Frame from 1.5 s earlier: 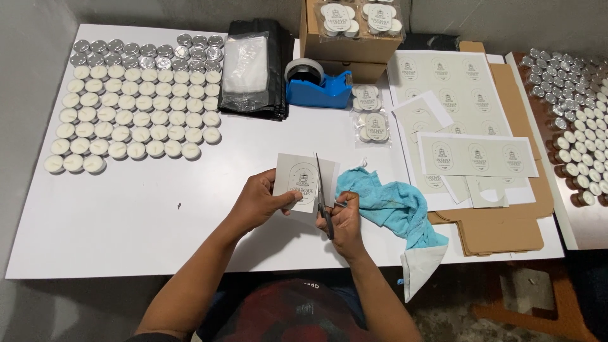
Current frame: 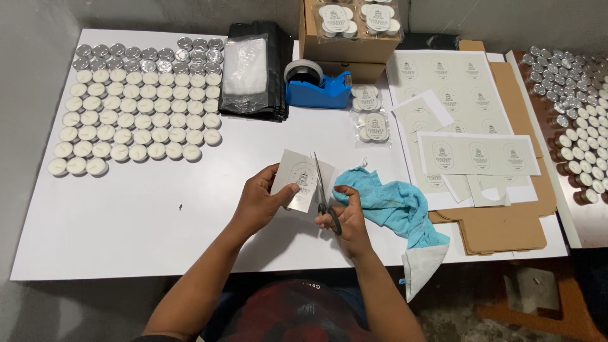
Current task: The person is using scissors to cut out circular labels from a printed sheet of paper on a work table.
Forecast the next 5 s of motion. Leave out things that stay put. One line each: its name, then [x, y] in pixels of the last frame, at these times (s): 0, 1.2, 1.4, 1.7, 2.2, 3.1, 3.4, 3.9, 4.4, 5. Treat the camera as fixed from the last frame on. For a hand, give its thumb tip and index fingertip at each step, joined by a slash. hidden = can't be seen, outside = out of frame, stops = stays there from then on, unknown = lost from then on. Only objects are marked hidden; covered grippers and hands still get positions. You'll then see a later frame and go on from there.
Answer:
left hand: [298, 186]/[293, 169] [301, 191]/[295, 169] [301, 191]/[295, 170] [299, 191]/[294, 169] [298, 191]/[293, 165] [292, 192]/[292, 159] [291, 191]/[290, 159] [290, 182]/[277, 147] [298, 181]/[296, 179] [298, 182]/[297, 183]
right hand: [318, 218]/[337, 192] [322, 219]/[324, 194] [321, 219]/[324, 194] [323, 219]/[325, 195] [326, 221]/[328, 198] [330, 225]/[329, 200] [329, 224]/[327, 198] [327, 223]/[328, 198] [324, 214]/[329, 187] [326, 213]/[327, 189]

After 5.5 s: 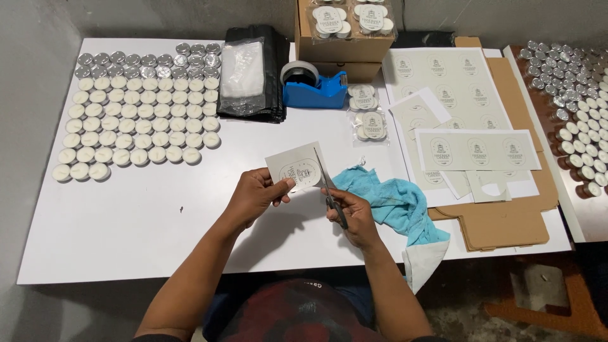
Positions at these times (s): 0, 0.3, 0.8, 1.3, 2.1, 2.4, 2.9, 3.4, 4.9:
left hand: [293, 182]/[292, 179] [288, 184]/[288, 181] [285, 185]/[286, 178] [284, 186]/[285, 181] [284, 191]/[286, 186] [283, 191]/[284, 187] [294, 176]/[293, 174] [296, 175]/[297, 183] [289, 179]/[287, 185]
right hand: [324, 212]/[325, 188] [324, 214]/[324, 191] [325, 218]/[325, 193] [325, 219]/[324, 193] [327, 219]/[325, 196] [326, 220]/[324, 196] [312, 215]/[317, 190] [311, 215]/[318, 188] [318, 220]/[321, 192]

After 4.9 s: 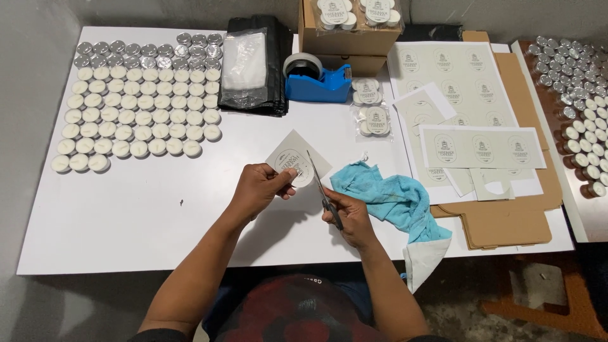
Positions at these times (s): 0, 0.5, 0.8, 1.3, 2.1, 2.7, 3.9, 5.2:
oval printed label: [295, 167] [296, 173] [296, 176] [296, 176] [294, 177] [293, 177] [294, 181] [294, 189]
left hand: [291, 174]/[289, 180] [293, 179]/[291, 181] [292, 182]/[291, 184] [290, 182]/[290, 182] [290, 182]/[289, 181] [288, 183]/[286, 183] [292, 188]/[291, 188] [290, 195]/[293, 194]

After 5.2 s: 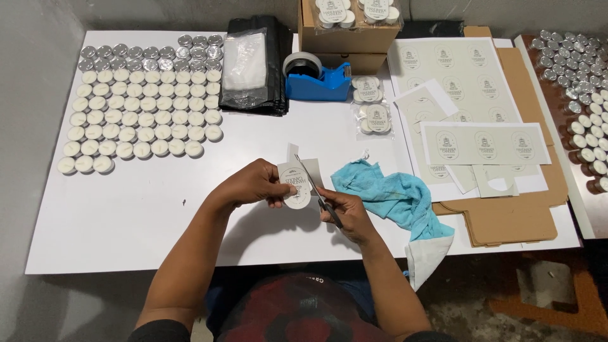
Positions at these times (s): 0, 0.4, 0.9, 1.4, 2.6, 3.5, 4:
left hand: [292, 193]/[294, 191] [304, 170]/[306, 178] [297, 174]/[299, 180] [296, 175]/[298, 181] [296, 179]/[295, 185] [289, 180]/[288, 187] [289, 186]/[284, 193]

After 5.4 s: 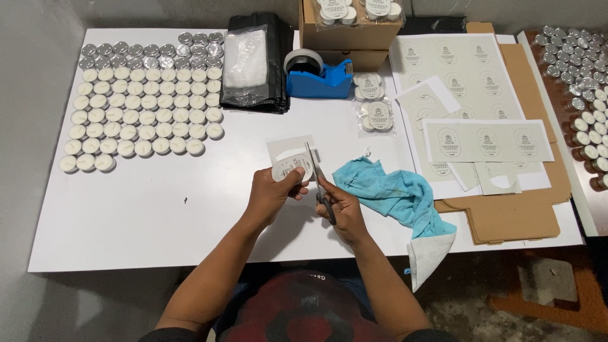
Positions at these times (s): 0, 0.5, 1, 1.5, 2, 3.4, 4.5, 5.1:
black-handled scissors: [319, 188] [321, 188] [322, 189] [321, 190] [322, 190] [328, 190] [344, 169] [450, 150]
oval printed label: [291, 169] [293, 169] [291, 169] [289, 169] [289, 169] [294, 173] [276, 167] [246, 165]
left hand: [306, 169]/[304, 174] [306, 171]/[304, 173] [303, 173]/[301, 175] [300, 175]/[299, 176] [300, 175]/[299, 175] [299, 183]/[299, 184] [284, 175]/[282, 176] [250, 166]/[255, 169]
right hand: [314, 207]/[320, 178] [317, 208]/[320, 180] [319, 210]/[321, 182] [320, 212]/[322, 184] [320, 212]/[323, 184] [329, 212]/[326, 184] [341, 192]/[345, 161] [453, 170]/[464, 158]

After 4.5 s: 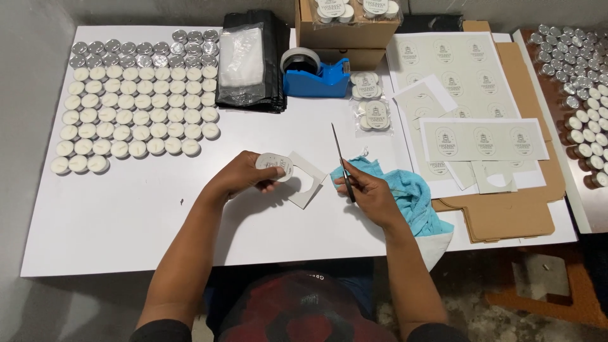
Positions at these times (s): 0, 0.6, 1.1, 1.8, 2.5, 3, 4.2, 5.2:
black-handled scissors: [344, 168] [448, 149] [454, 159] [446, 166] stops
oval printed label: [274, 166] [243, 164] [239, 161] [227, 153] [228, 153] [229, 153] [237, 159] [257, 160]
paper offcut with oval hole: [304, 181] [304, 181] [304, 181] [304, 181] [278, 182] [316, 168] [431, 148] [431, 148]
left hand: [282, 175]/[280, 175] [247, 165]/[252, 169] [244, 163]/[247, 168] [233, 155]/[237, 157] [233, 157]/[237, 158] [235, 157]/[239, 158] [241, 168]/[240, 159] [248, 175]/[248, 161]
right hand: [340, 191]/[343, 160] [451, 168]/[462, 156] [460, 175]/[453, 173] [330, 196]/[312, 163] [295, 198]/[273, 161] [323, 156]/[322, 138] [380, 113]/[375, 111] [274, 158]/[274, 158]

